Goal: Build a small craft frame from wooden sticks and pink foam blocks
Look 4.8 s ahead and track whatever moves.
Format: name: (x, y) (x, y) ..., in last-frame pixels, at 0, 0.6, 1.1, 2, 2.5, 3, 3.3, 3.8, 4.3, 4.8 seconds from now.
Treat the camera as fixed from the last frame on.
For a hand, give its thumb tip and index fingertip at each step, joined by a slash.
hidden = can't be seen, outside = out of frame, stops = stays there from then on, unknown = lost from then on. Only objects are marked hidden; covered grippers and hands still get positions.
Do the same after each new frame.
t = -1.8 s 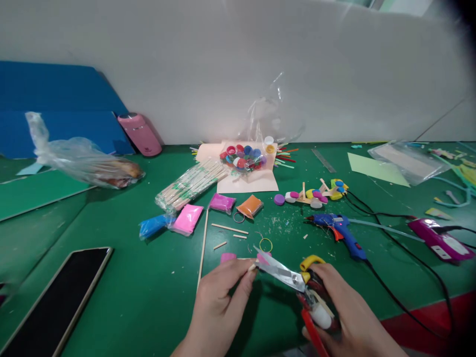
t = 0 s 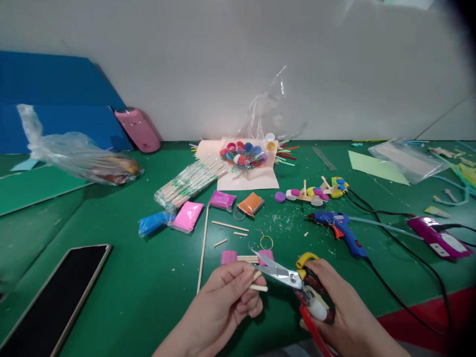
scissors with red and yellow handles: (306, 290) (310, 286) (309, 282) (310, 282) (318, 254) stops
short wooden stick: (256, 276) (256, 277) (258, 276) (257, 271) (246, 254) (256, 255) (254, 261) (264, 288) (274, 311) (260, 327)
short wooden stick: (258, 288) (258, 298) (259, 298) (260, 293) (252, 267) (266, 267) (262, 264) (267, 287) (275, 303) (265, 311)
short wooden stick: hidden (258, 288) (259, 287) (259, 282) (249, 261) (261, 261) (260, 263) hidden hidden hidden
left hand: (256, 271)/(264, 289) (257, 280)/(262, 295) (259, 281)/(264, 294) (261, 275)/(265, 290) (249, 254)/(250, 274) (260, 256)/(266, 271) (262, 266)/(268, 270) (276, 290)/(280, 313) (286, 315)/(291, 340) (272, 336)/(281, 350)
right hand: (306, 309)/(300, 271) (314, 297)/(300, 263) (314, 293)/(301, 264) (315, 291)/(300, 263) (320, 265)/(320, 248) (272, 274)/(266, 267) (264, 270)/(259, 268) (269, 285)/(266, 295) (278, 310)/(276, 317) (263, 328)/(263, 331)

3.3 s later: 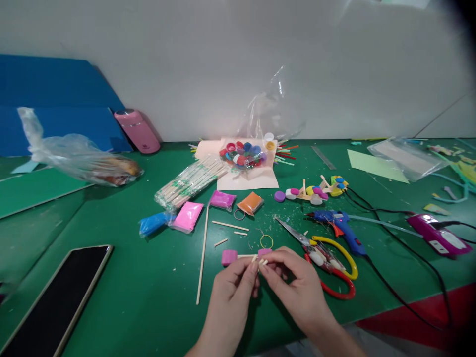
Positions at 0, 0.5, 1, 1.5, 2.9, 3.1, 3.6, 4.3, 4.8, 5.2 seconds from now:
short wooden stick: (254, 260) (265, 286) (275, 309) (261, 325) (214, 264) (217, 252) (196, 248) (194, 251) (198, 254) (215, 256)
short wooden stick: (263, 263) (267, 285) (275, 299) (266, 307) (276, 238) stops
short wooden stick: (260, 262) hidden hidden hidden (279, 237) stops
left hand: (262, 264)/(268, 268) (276, 288)/(281, 310) (287, 313)/(292, 337) (272, 333)/(282, 347) (218, 260)/(221, 267) (219, 249)/(222, 252) (197, 250)/(200, 246) (195, 254)/(197, 249) (200, 252)/(203, 251) (217, 254)/(219, 258)
right hand: (264, 268)/(259, 267) (269, 283)/(266, 293) (278, 308)/(277, 315) (263, 326)/(264, 329) (294, 229)/(292, 227) (337, 232)/(339, 228) (371, 246)/(375, 239) (368, 244)/(374, 238) (366, 245)/(371, 238) (346, 237)/(353, 229)

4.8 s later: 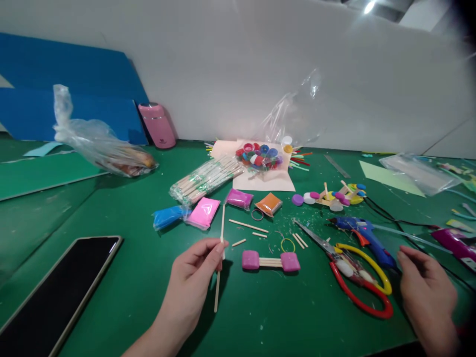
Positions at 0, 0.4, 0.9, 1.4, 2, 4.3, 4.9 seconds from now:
blue hot glue gun: (360, 230) (360, 230) (367, 226) (311, 214) (364, 236) hidden (310, 212)
short wooden stick: (222, 248) (241, 252) (246, 236) (241, 230) (241, 233) (264, 227) (294, 251)
left hand: (225, 246)/(227, 246) (245, 249)/(245, 255) (251, 232)/(254, 237) (243, 226)/(247, 229) (244, 231)/(246, 230) (265, 223)/(270, 228) (299, 243)/(299, 255)
right hand: (398, 254)/(401, 248) (374, 245)/(379, 237) (369, 232)/(358, 234) (311, 238)/(310, 238) (361, 262)/(353, 250) unknown

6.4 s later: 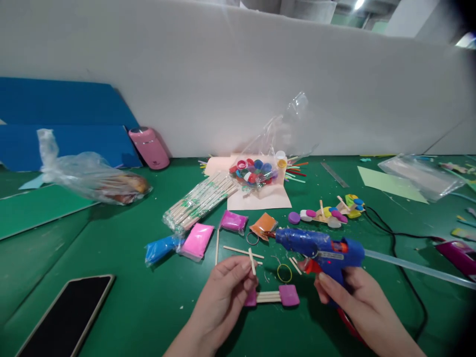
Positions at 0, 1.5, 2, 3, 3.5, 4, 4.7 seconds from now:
blue hot glue gun: (326, 252) (331, 288) (329, 288) (334, 293) (336, 300) (337, 305) (341, 304)
short wooden stick: (252, 262) (256, 273) (257, 275) stops
left hand: (253, 261)/(254, 274) (258, 273)/(258, 281) (258, 274)/(258, 281) (260, 275)/(258, 282) (260, 275)/(258, 282) (260, 274)/(259, 280) (263, 277)/(259, 282)
right hand: (319, 273)/(319, 286) (327, 309)/(312, 294) (327, 308)/(314, 292) (332, 317)/(323, 309) (334, 324)/(323, 311) (334, 329)/(325, 316) (339, 329)/(328, 318)

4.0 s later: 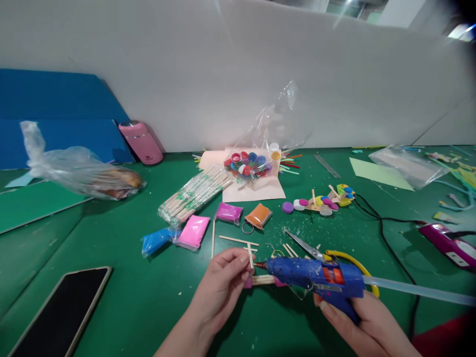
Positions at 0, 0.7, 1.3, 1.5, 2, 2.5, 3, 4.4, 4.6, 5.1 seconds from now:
blue hot glue gun: (322, 278) (326, 276) (322, 261) (320, 244) (332, 227) stops
short wooden stick: (286, 250) (286, 250) (286, 250) (286, 250) (286, 250) (286, 250) hidden (259, 257) (258, 257) (257, 260)
left hand: (252, 256)/(251, 262) (255, 258)/(252, 264) (257, 261)/(255, 269) (258, 261)/(256, 269) (246, 252)/(245, 257) (248, 252)/(247, 258) (247, 251)/(246, 257) (251, 256)/(252, 266) (254, 259)/(254, 270) (253, 259)/(255, 273)
right hand: (321, 301)/(314, 292) (325, 301)/(316, 294) (320, 284)/(315, 286) (325, 262)/(324, 273) (336, 234)/(337, 241) (303, 251)/(300, 248) (294, 250)/(290, 256) (258, 254)/(260, 255) (259, 253)/(259, 255) (257, 253)/(257, 260)

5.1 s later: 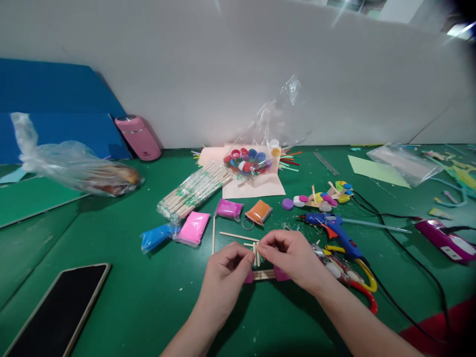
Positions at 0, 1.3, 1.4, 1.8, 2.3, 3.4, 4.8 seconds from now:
right hand: (258, 247)/(259, 255) (255, 265)/(252, 243) (253, 277)/(252, 239) (256, 278)/(252, 245) (255, 279)/(253, 248) (255, 278)/(251, 243) (259, 275)/(253, 242)

